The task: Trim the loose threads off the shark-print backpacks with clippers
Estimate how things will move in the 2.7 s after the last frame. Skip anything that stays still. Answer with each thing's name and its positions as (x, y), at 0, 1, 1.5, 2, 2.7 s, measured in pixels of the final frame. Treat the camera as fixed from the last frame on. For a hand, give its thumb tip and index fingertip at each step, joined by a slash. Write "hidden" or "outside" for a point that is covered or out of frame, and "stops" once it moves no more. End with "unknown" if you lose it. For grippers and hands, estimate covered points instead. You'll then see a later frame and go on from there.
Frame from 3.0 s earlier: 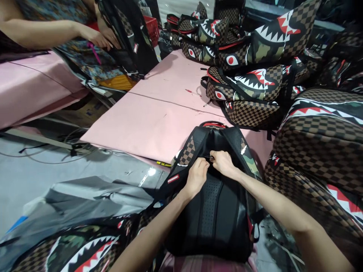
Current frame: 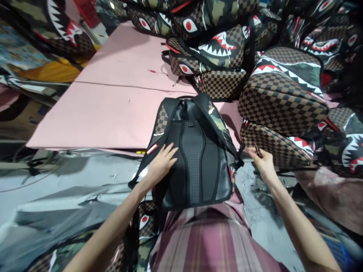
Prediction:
checkered shark-print backpack: (192, 153) (195, 140) (198, 139) (198, 139) (192, 146)
small dark thread clippers: (258, 152) (257, 161) (201, 198) (216, 190) (241, 160)
left hand: (175, 158)/(177, 148) (179, 194)/(181, 174) (191, 188)/(188, 174) (197, 190)/(194, 177) (172, 168)/(167, 163)
right hand: (248, 152)/(247, 151) (247, 157)/(242, 154) (201, 195)/(202, 188) (218, 183)/(212, 182) (231, 160)/(233, 154)

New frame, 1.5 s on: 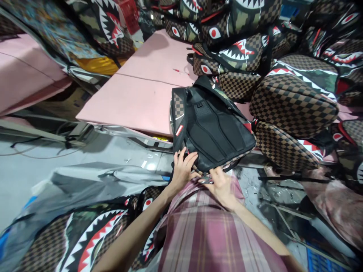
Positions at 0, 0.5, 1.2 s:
checkered shark-print backpack: (210, 127) (210, 126) (204, 133)
small dark thread clippers: (206, 179) (221, 174) (247, 153)
left hand: (198, 170)/(197, 157) (204, 171)/(202, 160) (185, 149)/(180, 146)
right hand: (207, 176)/(209, 171) (224, 167)/(218, 166) (238, 151)/(240, 147)

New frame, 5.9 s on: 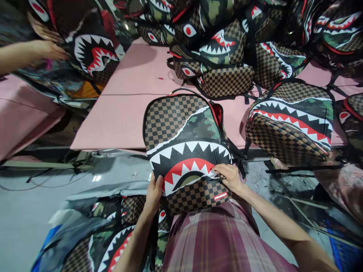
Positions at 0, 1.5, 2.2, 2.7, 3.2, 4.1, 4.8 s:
checkered shark-print backpack: (187, 153) (193, 154) (185, 151) (195, 152) (198, 153) (195, 158) (196, 160)
small dark thread clippers: (219, 176) hidden hidden hidden hidden (249, 158) (234, 179)
left hand: (159, 176)/(155, 167) (208, 164)/(209, 150) (211, 165)/(215, 155) (217, 174)/(220, 160) (220, 174)/(222, 167) (172, 205)/(181, 199) (172, 171)/(179, 168)
right hand: (222, 172)/(212, 170) (213, 160)/(207, 158) unknown

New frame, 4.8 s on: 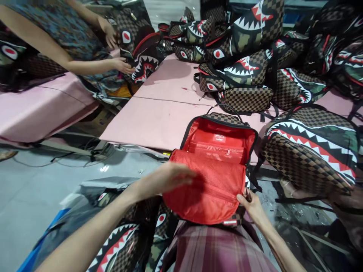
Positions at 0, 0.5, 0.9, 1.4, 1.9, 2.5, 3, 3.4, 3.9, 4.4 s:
small dark thread clippers: (248, 196) (247, 197) (249, 196) (249, 196) (250, 194) (260, 167) (226, 136) (229, 140) stops
left hand: (193, 177)/(198, 175) (234, 152)/(227, 152) (242, 151)/(238, 154) (241, 159)/(235, 159) (214, 149)/(209, 149) (225, 141)/(223, 143) (220, 142)/(221, 141) stops
right hand: (237, 195)/(237, 196) (237, 193)/(233, 190) (239, 192)/(234, 191) (239, 193)/(233, 192) (240, 190)/(240, 196) (254, 164)/(252, 169) (226, 139)/(229, 138) (233, 145)/(234, 141) (234, 145)/(234, 142) (231, 143)/(231, 141)

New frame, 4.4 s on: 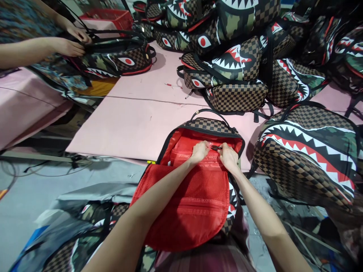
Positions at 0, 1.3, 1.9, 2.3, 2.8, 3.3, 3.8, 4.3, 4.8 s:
checkered shark-print backpack: (191, 184) (192, 184) (194, 187) (193, 191) (196, 185) (197, 185) (200, 187) (197, 190) (197, 188)
small dark thread clippers: (216, 148) (218, 150) (225, 153) (217, 171) (219, 170) (214, 150) (215, 158) (222, 156) (223, 157)
left hand: (208, 149)/(209, 147) (210, 147)/(211, 148) (190, 168)/(191, 154) (176, 178)/(168, 180) (182, 178)/(182, 172) (187, 175)/(182, 174) (189, 179)/(191, 181) (186, 181)/(189, 186) (187, 180)/(192, 183)
right hand: (220, 151)/(220, 148) (221, 152)/(221, 153) (218, 150)/(216, 147) (225, 172)/(223, 171) (225, 173)/(223, 170) (221, 155)/(211, 148) (221, 161)/(219, 159) (219, 157)/(220, 159) (220, 158)/(219, 157)

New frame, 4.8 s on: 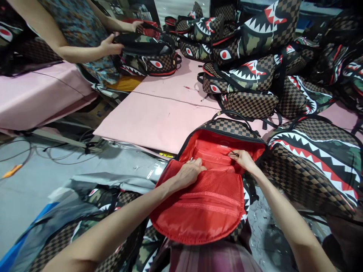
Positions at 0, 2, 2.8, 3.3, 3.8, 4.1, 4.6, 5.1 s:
checkered shark-print backpack: (208, 180) (217, 192) (216, 204) (220, 211) (220, 172) (220, 176) (218, 177) (216, 181)
small dark thread clippers: (234, 155) (258, 219) (239, 213) hidden hidden hidden (226, 226) (234, 225)
left hand: (201, 170)/(204, 174) (203, 194)/(202, 199) (220, 188)/(220, 191) (141, 110)/(141, 123) (181, 168)/(183, 162) (181, 179)/(182, 177) (177, 131)/(175, 128) (178, 169)/(174, 175)
right hand: (231, 155)/(229, 155) (255, 208)/(255, 185) (236, 199)/(228, 188) (269, 237)/(266, 242) (263, 166)/(258, 159) (261, 168)/(256, 159) (219, 222)/(210, 223) (225, 218)/(216, 215)

